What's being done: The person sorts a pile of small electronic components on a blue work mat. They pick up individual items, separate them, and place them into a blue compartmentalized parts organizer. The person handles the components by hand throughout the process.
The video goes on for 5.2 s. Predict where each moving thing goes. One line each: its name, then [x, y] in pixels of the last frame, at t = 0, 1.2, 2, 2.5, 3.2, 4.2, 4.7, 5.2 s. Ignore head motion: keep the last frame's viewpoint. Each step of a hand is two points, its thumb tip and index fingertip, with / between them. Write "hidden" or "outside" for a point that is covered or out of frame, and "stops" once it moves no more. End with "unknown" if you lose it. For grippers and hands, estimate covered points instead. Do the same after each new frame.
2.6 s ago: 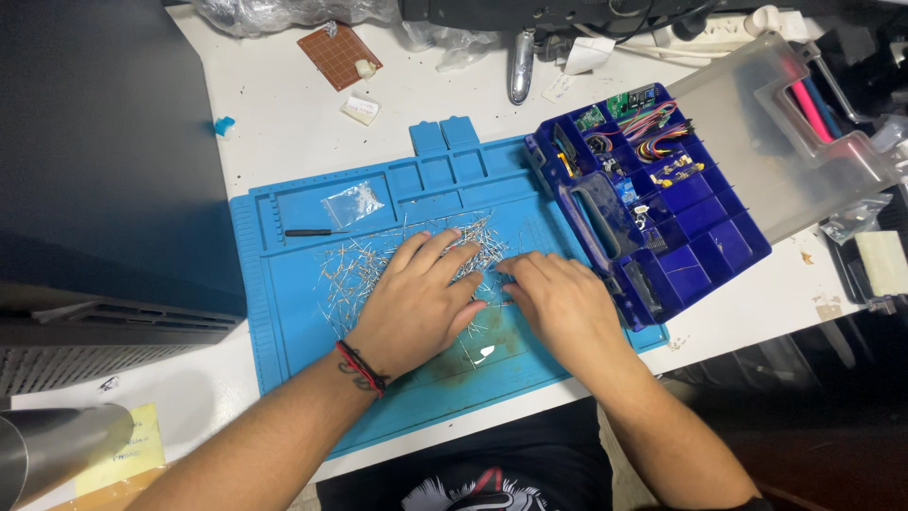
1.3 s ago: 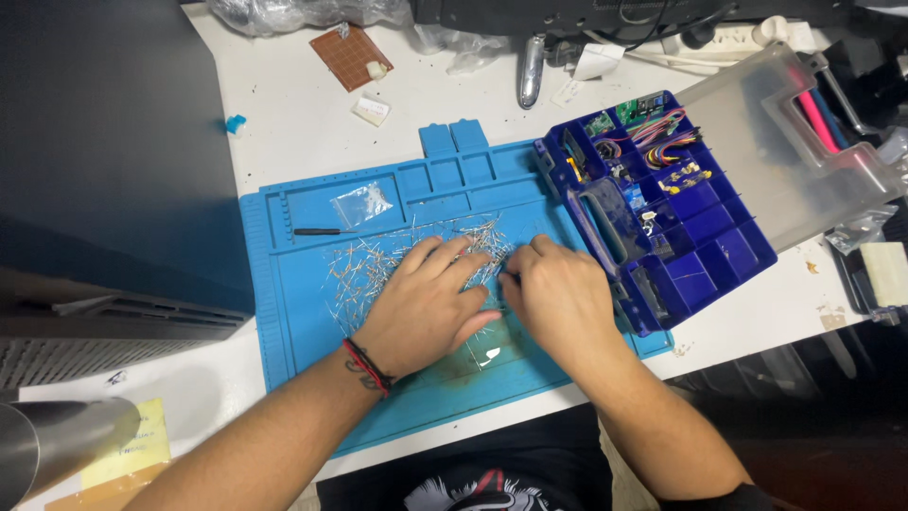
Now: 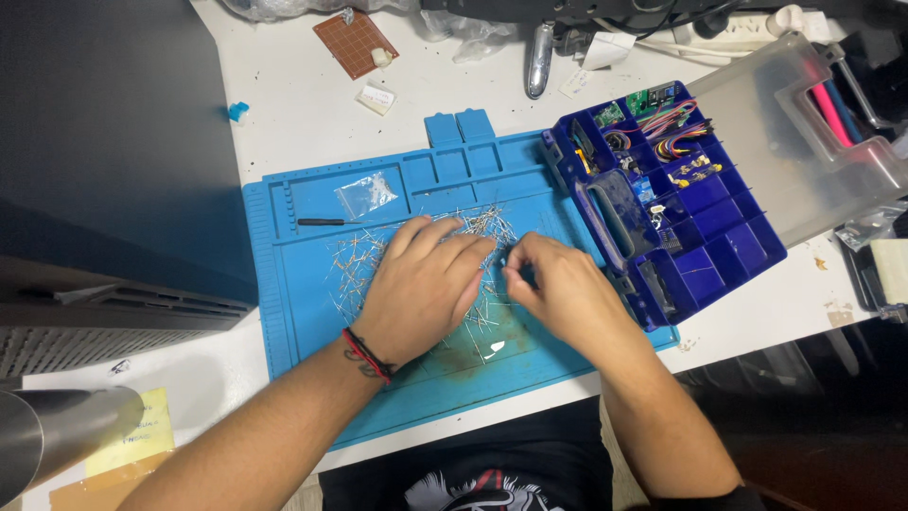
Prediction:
pile of wire-leaded components: [426, 258] [426, 258] [426, 258] [426, 258] [446, 264] [450, 267] stops
small tan leaded component: hidden [513, 253] [552, 296] [746, 249] [739, 243] stops
left hand: [477, 270]/[492, 243] [469, 264]/[477, 255] [500, 290]/[504, 284] [499, 282]/[506, 268] [421, 228]/[455, 203] [444, 253]/[452, 244] [459, 248]/[459, 246] [478, 266]/[479, 252]
right hand: [510, 279]/[515, 272] [516, 265]/[518, 259] [560, 303]/[565, 290] [735, 284]/[751, 258] [508, 290]/[493, 263] [515, 271]/[499, 261] [504, 263]/[495, 245] [500, 261]/[503, 259]

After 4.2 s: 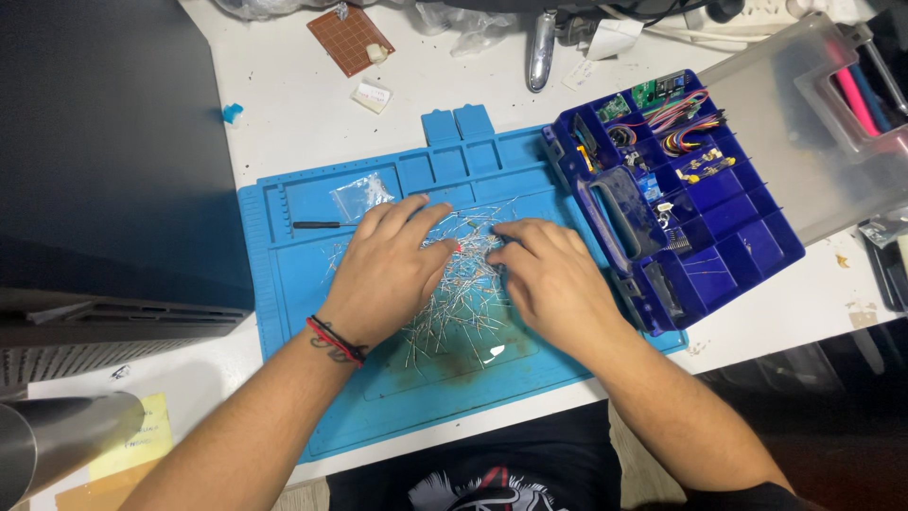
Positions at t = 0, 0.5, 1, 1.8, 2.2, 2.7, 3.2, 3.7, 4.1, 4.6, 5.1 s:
left hand: [441, 256]/[450, 247] [455, 251]/[456, 249] [475, 270]/[476, 255] [468, 257]/[473, 251] [478, 274]/[486, 264] [477, 273]/[484, 268] [479, 275]/[486, 270] [472, 266]/[475, 262] stops
right hand: [514, 273]/[498, 263] [501, 267]/[491, 248] [496, 265]/[500, 263] [509, 255]/[511, 255] [494, 271]/[494, 260] [495, 270]/[495, 266] [495, 271]/[493, 268] [505, 268]/[502, 255] [505, 269]/[498, 261] [517, 255]/[512, 252] [523, 255]/[517, 255]

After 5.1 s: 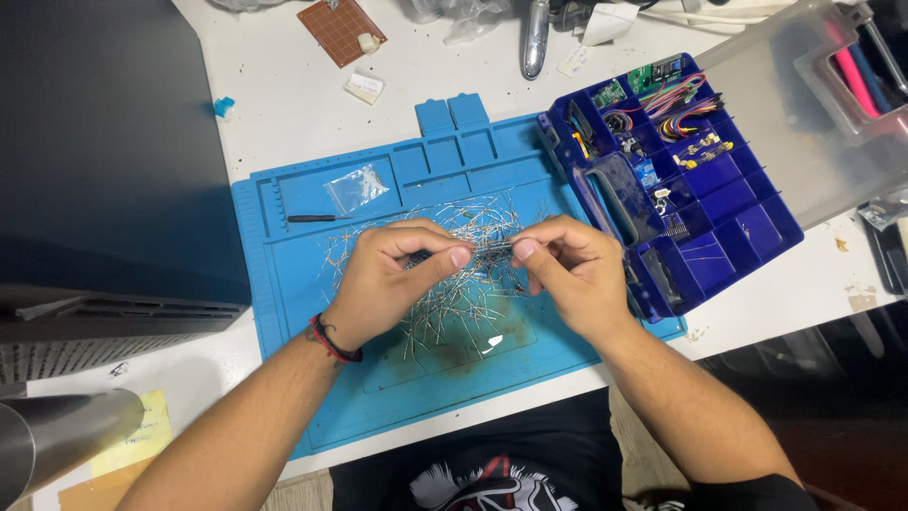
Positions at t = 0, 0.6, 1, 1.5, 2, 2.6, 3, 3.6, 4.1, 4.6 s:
LED with long leads: [488, 247] [541, 267] [707, 262] stops
small red-brown capacitor: hidden [550, 290] [550, 290] [550, 290] [550, 290] [550, 290] [545, 288] [532, 288] [527, 283] [522, 278]
left hand: [465, 253]/[472, 250] [456, 259]/[475, 233] [455, 256]/[474, 253] [451, 256]/[469, 255] [460, 273]/[482, 266] [462, 276]/[480, 273] [463, 273]/[481, 270] [475, 277]/[488, 266] [478, 278]/[484, 272] [486, 277]/[480, 277]
right hand: [519, 244]/[512, 245] [583, 265]/[577, 267] [757, 272]/[756, 278] [763, 267]/[776, 257] [579, 320]/[578, 290] [566, 309]/[568, 303] [558, 294]/[549, 289] [539, 292]/[537, 292] [521, 289]/[525, 293] [530, 281]/[528, 279]

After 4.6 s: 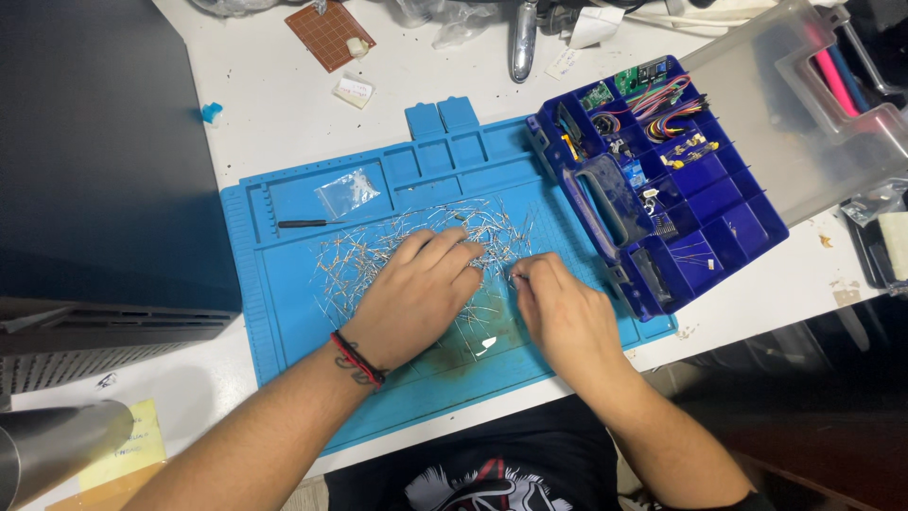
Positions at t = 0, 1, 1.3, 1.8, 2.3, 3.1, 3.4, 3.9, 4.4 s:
left hand: [476, 279]/[470, 279] [486, 282]/[481, 280] [488, 290]/[486, 285] [487, 287]/[480, 285] [485, 284]/[500, 283] [489, 279]/[501, 270] [489, 280]/[503, 273] [481, 283]/[488, 271] [490, 294]/[499, 275]
right hand: [521, 282]/[519, 280] [526, 280]/[525, 276] [525, 279]/[524, 275] [525, 278]/[524, 275] [517, 286]/[516, 280] [496, 286]/[501, 279] [499, 283]/[505, 275] [698, 268]/[696, 278] [784, 228]/[790, 217]

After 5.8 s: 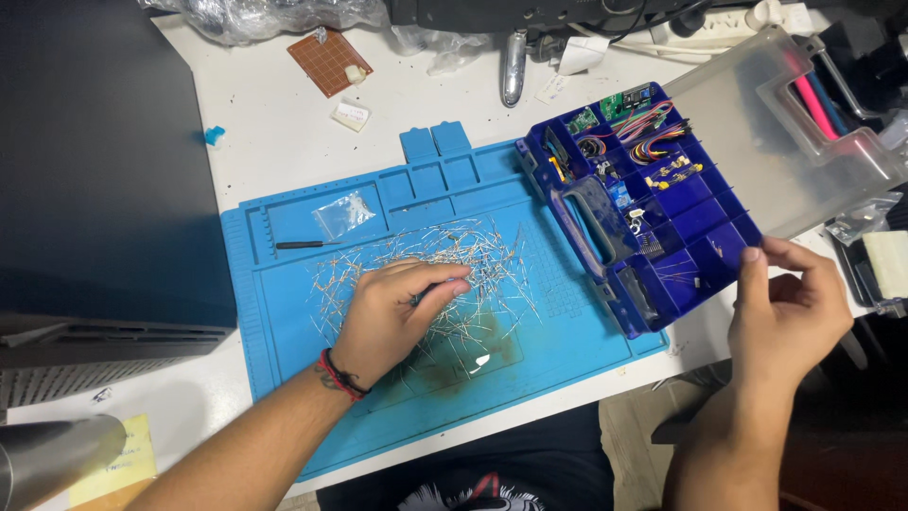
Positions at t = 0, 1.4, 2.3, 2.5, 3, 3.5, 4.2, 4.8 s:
small red-brown capacitor: hidden [478, 301] [518, 339] stops
left hand: [463, 290]/[469, 276] [472, 302]/[474, 292] [466, 286]/[478, 274] [463, 285]/[476, 274] [444, 266]/[456, 257] [448, 286]/[450, 282] [444, 277]/[446, 279] [452, 286]/[460, 282]
right hand: [757, 246]/[768, 244] [473, 306]/[474, 288] [529, 338]/[517, 336] [533, 326]/[520, 324] [520, 309]/[525, 312] [505, 286]/[505, 290] [496, 288]/[493, 283] [504, 286]/[494, 279]

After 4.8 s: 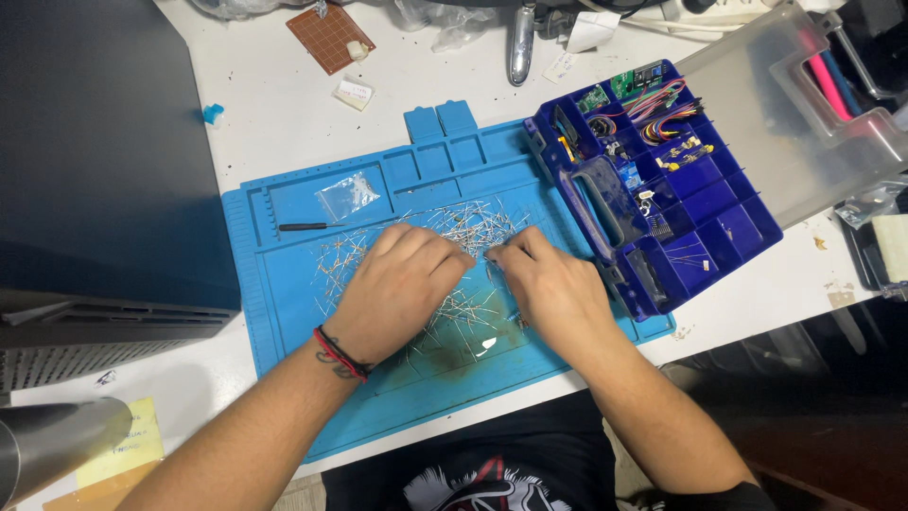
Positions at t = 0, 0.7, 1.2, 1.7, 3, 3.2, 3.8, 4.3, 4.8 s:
left hand: [456, 268]/[464, 264] [467, 276]/[468, 273] [468, 277]/[474, 269] [484, 303]/[480, 299] [462, 277]/[477, 260] [473, 292]/[480, 277] [463, 278]/[462, 259] [466, 281]/[464, 265] [474, 288]/[470, 266]
right hand: [508, 269]/[498, 262] [490, 284]/[484, 274] [495, 280]/[489, 268] [516, 279]/[513, 274] [516, 323]/[512, 309] [506, 282]/[507, 270] [502, 263]/[500, 258] [539, 295]/[530, 286] [525, 298]/[518, 287]

